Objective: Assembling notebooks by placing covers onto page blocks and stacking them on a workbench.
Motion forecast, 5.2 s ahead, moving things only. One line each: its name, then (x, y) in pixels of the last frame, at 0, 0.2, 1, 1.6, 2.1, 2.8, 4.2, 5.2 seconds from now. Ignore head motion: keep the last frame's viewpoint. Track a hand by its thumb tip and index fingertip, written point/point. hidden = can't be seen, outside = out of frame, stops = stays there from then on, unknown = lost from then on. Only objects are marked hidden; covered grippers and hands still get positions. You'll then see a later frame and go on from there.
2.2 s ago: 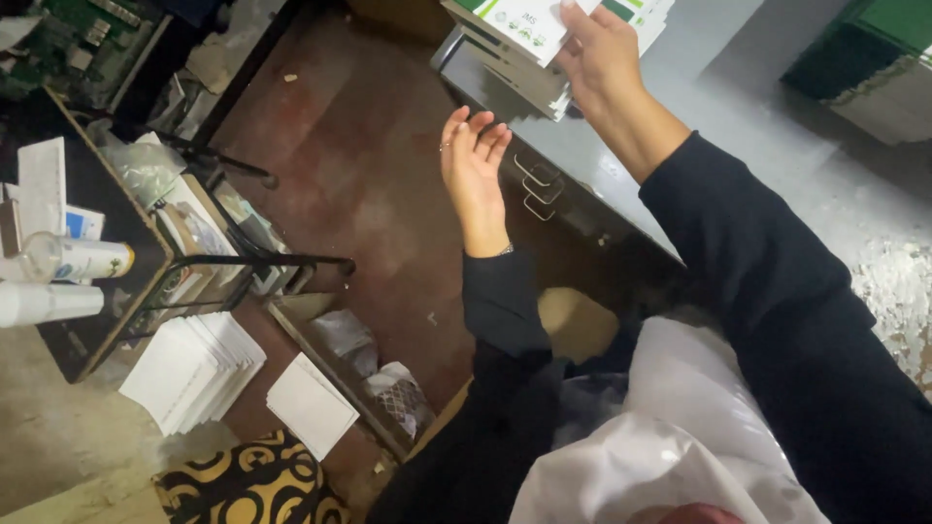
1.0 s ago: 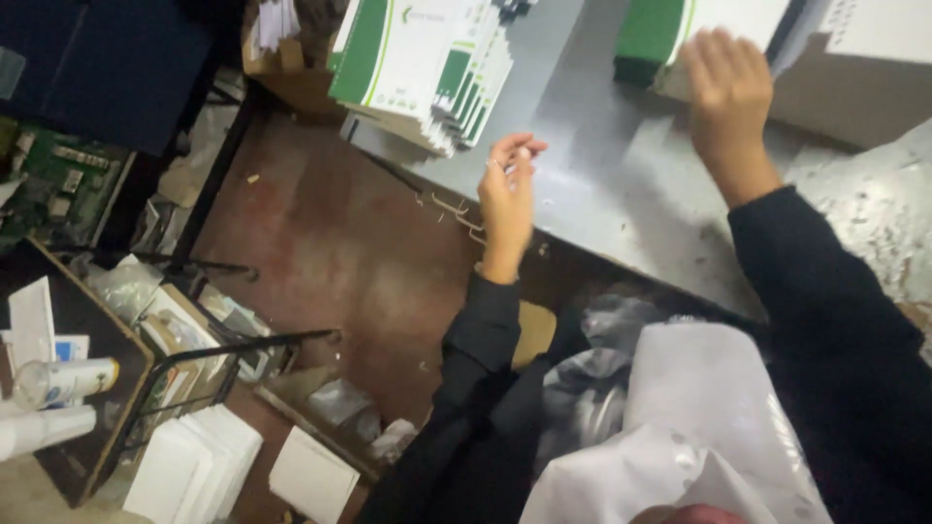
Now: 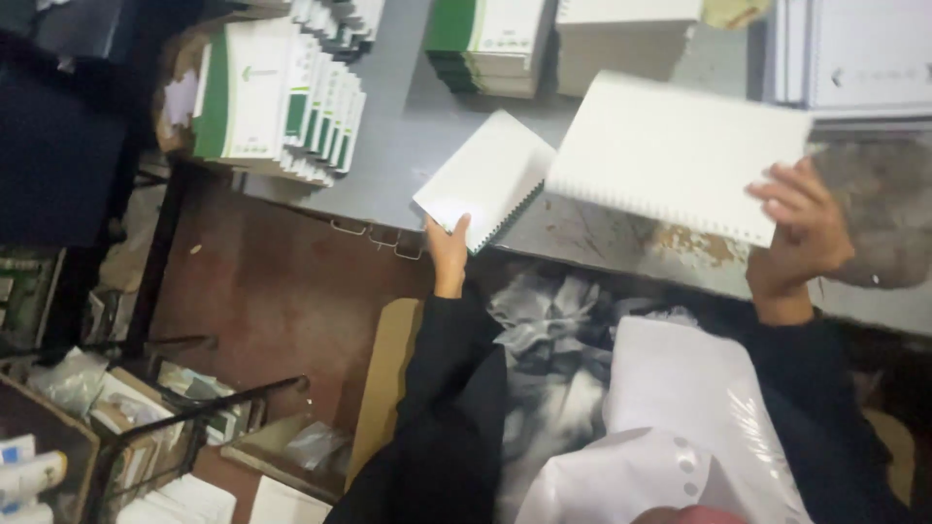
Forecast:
green and white notebook front cover: (485, 178) (502, 168) stops
white punched back cover: (677, 157) (682, 214) (705, 237) (705, 237) (705, 237) (705, 237) (705, 237) hidden
printed punched page block: (874, 51) (874, 51) (897, 68) (890, 53) (746, 244) (663, 207) (675, 227) (666, 217)
left hand: (467, 216)/(432, 202) (480, 207)/(433, 186) (608, 236)/(612, 218) (604, 234)/(610, 219) (596, 193)/(659, 233) (578, 199)/(578, 178) (588, 226)/(590, 200) (592, 229)/(584, 201)
right hand: (810, 229)/(756, 218) (749, 249)/(734, 253) (838, 116)/(839, 97) outside (835, 257)/(815, 262) (723, 233)/(721, 219) (734, 247)/(732, 241) (723, 247)/(737, 232)

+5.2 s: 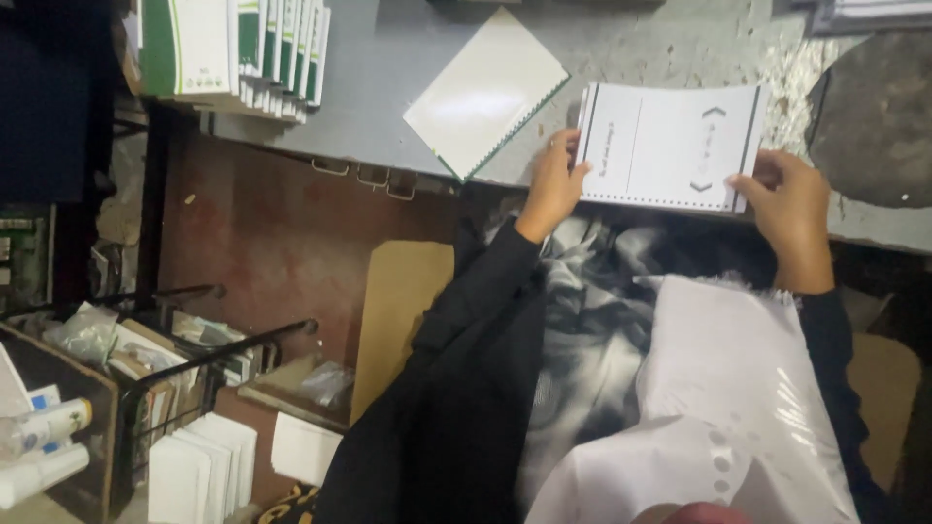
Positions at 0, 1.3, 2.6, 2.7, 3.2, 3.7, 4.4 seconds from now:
green and white notebook front cover: (486, 95) (486, 95) (486, 95) (486, 95) (486, 95) (482, 93) (430, 109)
printed punched page block: (668, 147) (671, 150) (662, 149) (659, 149) (657, 150) (649, 149) (649, 149)
left hand: (586, 164)/(578, 133) (589, 155)/(576, 132) (573, 202)/(563, 172) (571, 199)/(560, 172) (568, 200)/(560, 171) (530, 199)/(469, 131) (455, 181)/(443, 175)
right hand: (732, 179)/(750, 160) (752, 170)/(764, 154) (722, 213)/(774, 175) (719, 213)/(769, 175) (716, 212)/(737, 192) (725, 213)/(782, 181) (579, 262)/(577, 212)

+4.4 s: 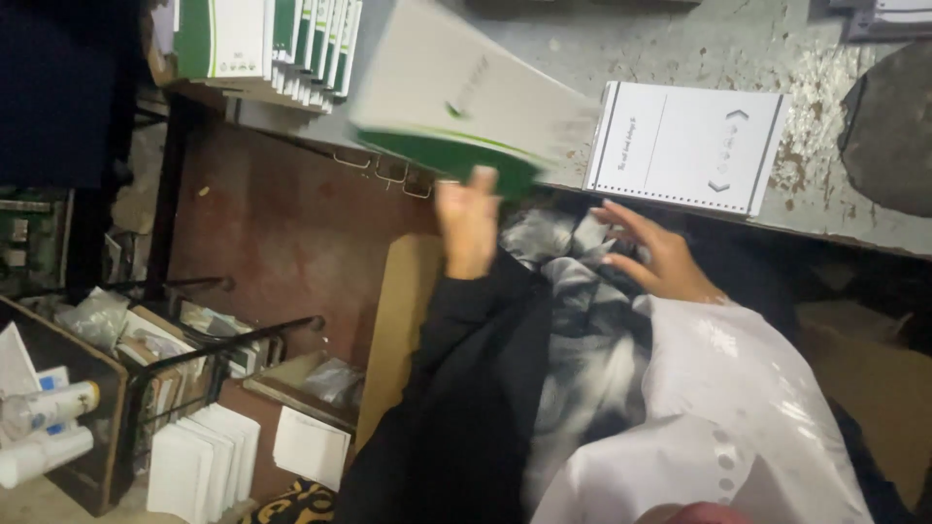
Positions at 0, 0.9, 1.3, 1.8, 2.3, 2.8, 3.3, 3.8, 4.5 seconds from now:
green and white notebook front cover: (469, 99) (708, 132) (700, 134) (697, 143) (694, 144) (692, 145) (693, 145) (692, 145) (679, 196)
left hand: (488, 173)/(475, 167) (599, 154)/(598, 127) (594, 152)/(602, 130) (592, 162)/(599, 140) (592, 163)/(596, 141) (591, 163)/(596, 143) (589, 162)/(594, 143) (580, 186)/(571, 156) (596, 207)/(603, 203)
right hand: (612, 257)/(613, 206) (761, 168)/(807, 128) (757, 169)/(797, 135) (750, 174)/(789, 138) (745, 176)/(784, 139) (744, 176)/(782, 142) (750, 175)/(797, 138) (776, 194)/(847, 173) (754, 242)/(774, 249)

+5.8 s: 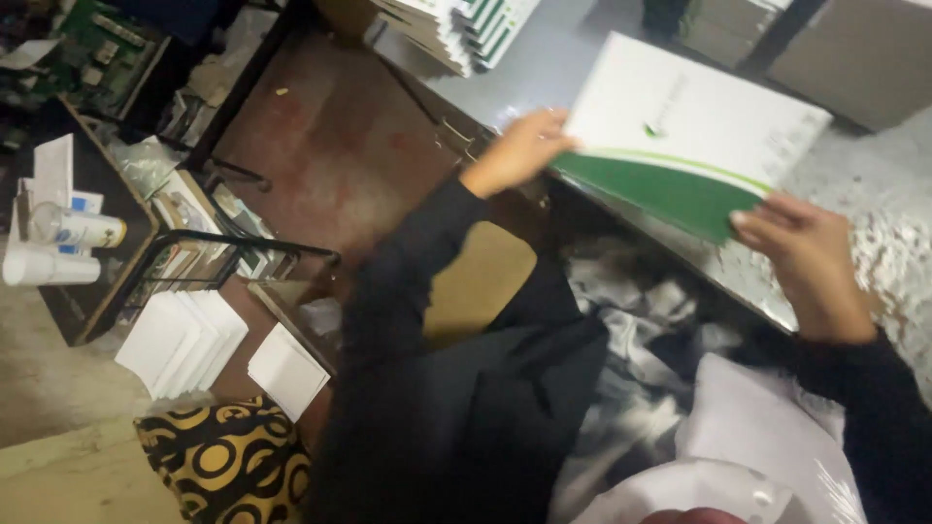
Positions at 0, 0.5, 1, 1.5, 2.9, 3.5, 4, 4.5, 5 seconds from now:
green and white notebook front cover: (687, 138) outside outside stops
green and white notebook front cover: hidden outside outside outside (623, 149) stops
white punched back cover: hidden hidden outside outside (874, 293) outside stops
printed punched page block: hidden hidden hidden hidden outside outside outside outside (803, 330)
left hand: (577, 140)/(580, 125) outside outside (646, 4)/outside (706, 264)/(732, 229) (723, 282)/(765, 237) (728, 282)/(767, 237) (777, 228)/(814, 267) (716, 274)/(726, 272)
right hand: (734, 217)/(750, 197) outside outside (730, 2)/outside (854, 332)/(850, 319) outside outside unknown

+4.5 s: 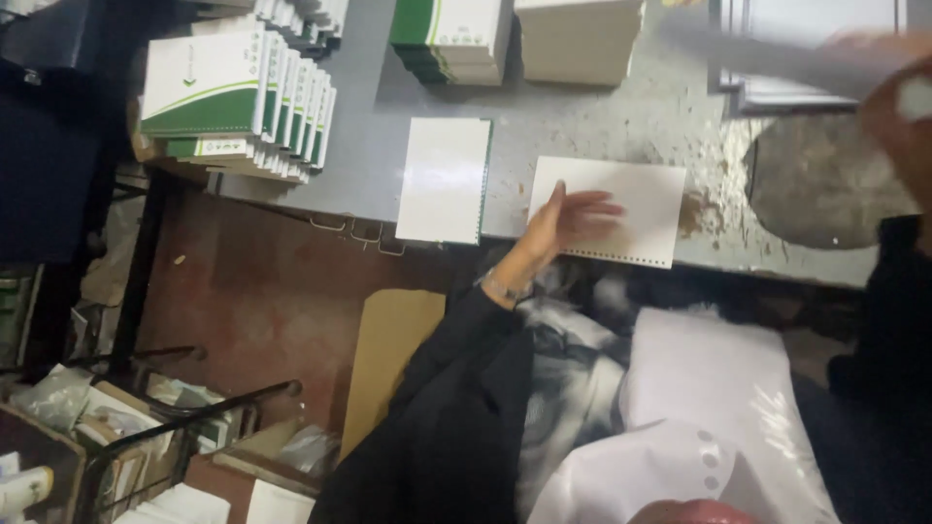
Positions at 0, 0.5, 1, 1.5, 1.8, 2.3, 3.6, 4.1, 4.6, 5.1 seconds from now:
printed punched page block: (725, 136) (629, 256) (618, 199) (619, 205) (618, 213) (618, 220) (605, 207) stops
left hand: (568, 187)/(614, 202) (561, 242)/(573, 236) (544, 204)/(535, 200) (545, 213)/(544, 195) (543, 218)/(541, 193) (538, 222)/(538, 196) (540, 213)/(537, 198) (541, 218)/(535, 201) (534, 209)/(533, 200) (532, 210)/(532, 201)

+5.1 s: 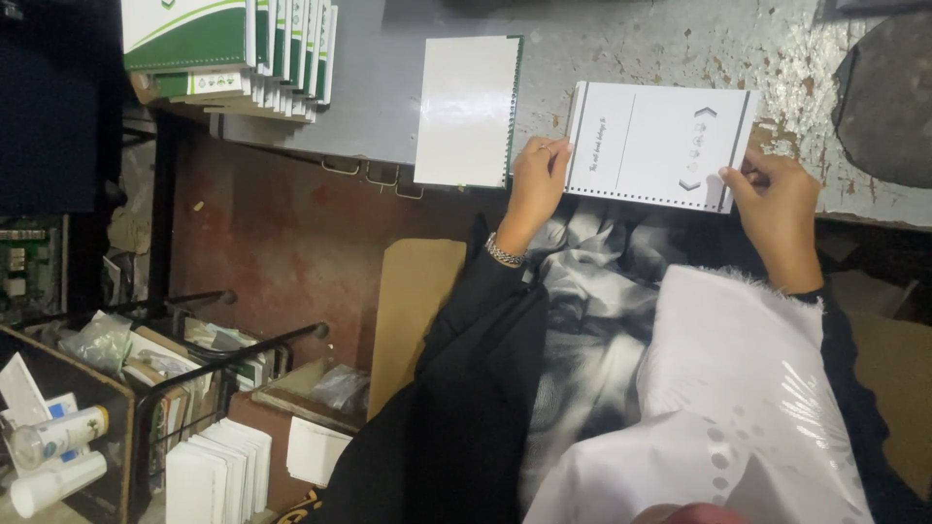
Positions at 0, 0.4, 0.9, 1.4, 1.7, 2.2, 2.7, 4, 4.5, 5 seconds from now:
green and white notebook front cover: (467, 112) (467, 112) (463, 112) (499, 87) (631, 102) (652, 171) (674, 137) (664, 147) stops
left hand: (568, 148)/(569, 137) (570, 147)/(566, 138) (517, 205)/(473, 134) (449, 163)/(460, 145) (584, 201)/(571, 165) (559, 158)/(551, 142) (580, 122)/(569, 102) (579, 133)/(569, 110) stops
right hand: (726, 171)/(734, 156) (724, 171)/(730, 165) (678, 234)/(752, 135) (675, 208)/(704, 151) (652, 200)/(681, 174) (740, 148)/(769, 132) (730, 133)/(774, 103) (716, 141)/(758, 108) stops

